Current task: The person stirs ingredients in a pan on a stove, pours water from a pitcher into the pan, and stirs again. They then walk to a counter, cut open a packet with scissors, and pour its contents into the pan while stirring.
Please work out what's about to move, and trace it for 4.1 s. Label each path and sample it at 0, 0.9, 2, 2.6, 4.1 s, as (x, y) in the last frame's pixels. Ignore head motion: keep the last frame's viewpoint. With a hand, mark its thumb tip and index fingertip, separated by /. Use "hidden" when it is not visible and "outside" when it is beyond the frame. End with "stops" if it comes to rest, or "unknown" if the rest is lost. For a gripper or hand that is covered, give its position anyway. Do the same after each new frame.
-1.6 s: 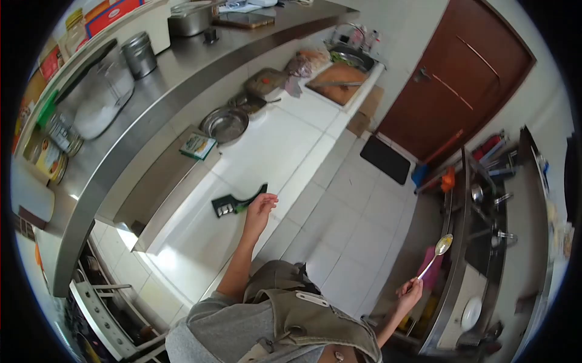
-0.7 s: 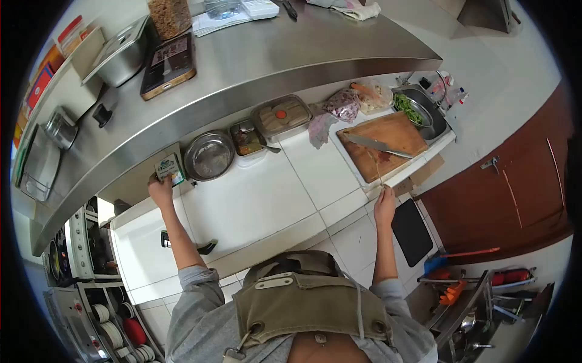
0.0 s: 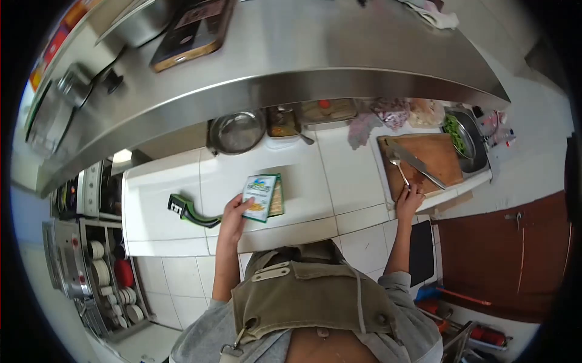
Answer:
long metal spoon: (401, 172) (368, 202) hidden hidden hidden
green and black knife sharpener: (191, 213) (189, 212) outside hidden hidden
green and white seasoning packet: (259, 197) (169, 279) (411, 332) (457, 347) outside
green and white seasoning packet: (276, 197) (190, 286) hidden (451, 355) outside
left hand: (251, 199)/(253, 195) (175, 289)/(173, 271) (403, 340)/(413, 328) (458, 348)/(460, 346) outside
right hand: (406, 187)/(410, 184) (204, 228)/(199, 212) outside unknown

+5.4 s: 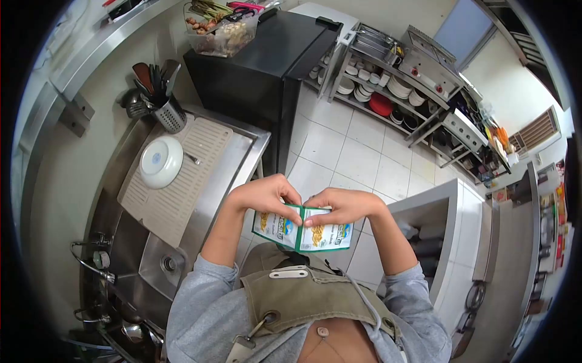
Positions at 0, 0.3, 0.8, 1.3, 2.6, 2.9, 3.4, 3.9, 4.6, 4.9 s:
green and white seasoning packet: (276, 226) (288, 178) (241, 132) (215, 20) (239, 32) (236, 36) (236, 36) (236, 36) hidden hidden
green and white seasoning packet: (326, 231) (320, 176) (338, 90) (289, 14) (261, 13) (285, 2) (257, 51) (213, 175) (321, 354) (370, 349)
black-handled kitchen scissors: (235, 15) (235, 15) (235, 15) (235, 15) (227, 20) (243, 0) (234, 10) (191, 100) (277, 352) (345, 351)
left hand: (296, 226)/(298, 218) (302, 163)/(301, 161) (249, 110)/(241, 110) (213, 5)/(211, 8) (251, 24)/(232, 35) (245, 20)/(232, 23) (259, 58)/(257, 59) (204, 185)/(199, 181) (322, 348)/(317, 355) (366, 350)/(364, 352)
right hand: (308, 226)/(303, 219) (313, 161)/(308, 169) (325, 88)/(327, 91) (267, 4)/(271, 15) (249, 13)/(242, 10) (266, 3)/(263, 4) (241, 30)/(241, 24) (220, 139)/(209, 131) (305, 334)/(282, 333) (347, 341)/(327, 343)

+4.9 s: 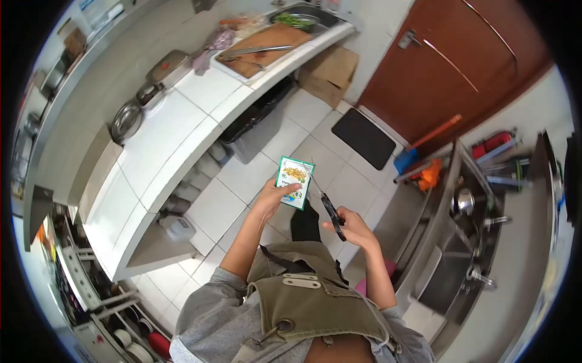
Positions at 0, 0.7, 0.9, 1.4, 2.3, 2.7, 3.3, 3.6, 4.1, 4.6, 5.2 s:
long metal spoon: (244, 61) (244, 61) (244, 61) (244, 61) (244, 61) (244, 61) (244, 61) (244, 61) (242, 61) (169, 98) (75, 274)
green and white seasoning packet: (294, 181) (252, 185) (245, 185) (229, 186) (113, 344) (107, 342) (83, 331) (58, 247) (49, 200) (101, 304) (96, 342)
black-handled kitchen scissors: (328, 205) (278, 106) (276, 107) (269, 138) (111, 219) (126, 209) stops
left hand: (300, 186)/(300, 180) (243, 124)/(241, 125) (243, 126)/(239, 128) (231, 188)/(230, 184) (115, 340)/(111, 339) (106, 338)/(102, 333) (82, 324)/(80, 322) (59, 238)/(55, 239) (48, 191)/(51, 183) (100, 295)/(98, 297) (97, 341)/(97, 342)
right hand: (325, 225)/(342, 225) (268, 105)/(278, 109) (266, 107)/(272, 110) (268, 148)/(281, 149) (119, 227)/(118, 219) (132, 214)/(131, 206) (167, 165)/(167, 154) (257, 94)/(261, 86) (261, 67)/(264, 61) (186, 105)/(193, 104) (88, 273)/(89, 271)

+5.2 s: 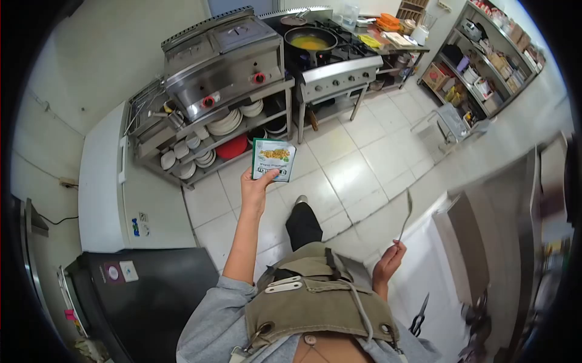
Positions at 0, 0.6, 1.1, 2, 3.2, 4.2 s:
long metal spoon: (406, 216) (403, 74) (370, 42) (320, 33) (331, 34) (324, 39)
green and white seasoning packet: (273, 161) (301, 22) (308, 27) (300, 22) (309, 26) (293, 16)
left hand: (277, 171)/(273, 162) (300, 24)/(296, 26) (310, 28)/(303, 29) (301, 21)/(297, 23) (311, 27)/(305, 28) (291, 19)/(293, 17)
right hand: (397, 247)/(396, 241) (399, 97)/(395, 96) (375, 56)/(373, 58) (328, 32)/(331, 35) (340, 35)/(343, 37) (334, 39)/(336, 40)

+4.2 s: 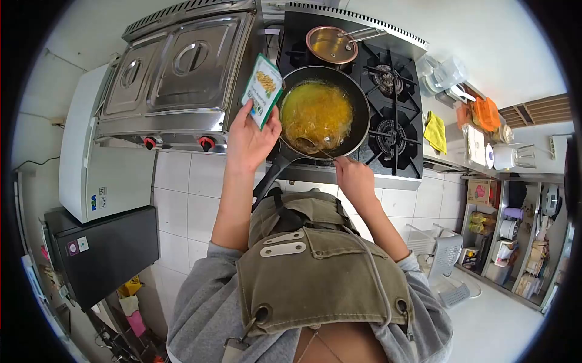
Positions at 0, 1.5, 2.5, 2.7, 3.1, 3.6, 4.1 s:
long metal spoon: (320, 152) (313, 147) (319, 123) (306, 135) (319, 142) (343, 141) (342, 138)
green and white seasoning packet: (262, 90) (164, 158) (157, 158) (162, 150) (174, 138) (162, 146) (164, 144)
left hand: (249, 103)/(261, 96) (162, 166)/(165, 158) (157, 166)/(160, 159) (160, 158)/(164, 152) (171, 145)/(175, 140) (161, 152)/(164, 146) (162, 150)/(165, 145)
right hand: (337, 162)/(342, 164) (333, 159)/(335, 160) (332, 132)/(334, 134) (322, 145)/(324, 147) (333, 157)/(338, 161) (356, 145)/(357, 153) (351, 144)/(353, 150)

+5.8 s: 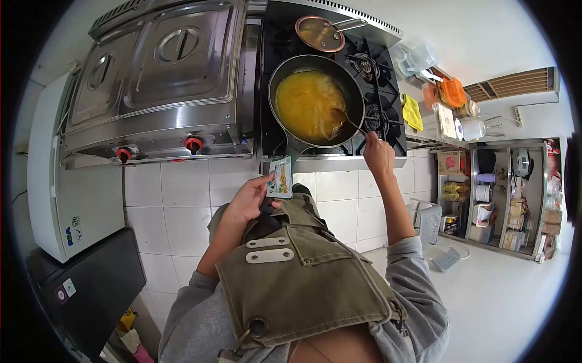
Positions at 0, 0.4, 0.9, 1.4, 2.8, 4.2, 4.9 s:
long metal spoon: (352, 123) (352, 122) (356, 122) (356, 121) (348, 125) (321, 132) (340, 142)
green and white seasoning packet: (280, 178) (281, 178) (280, 177) (280, 176) (282, 177) (269, 156) (318, 97)
left hand: (268, 174)/(280, 173) (268, 173)/(281, 173) (267, 173)/(280, 172) (268, 172)/(280, 173) (268, 172)/(280, 174) (254, 156)/(263, 155) (317, 100)/(301, 95)
right hand: (368, 138)/(371, 142) (372, 143)/(374, 143) (380, 146)/(378, 144) (379, 145)/(378, 144) (358, 130)/(359, 135) (344, 143)/(343, 146) (357, 162)/(357, 167)

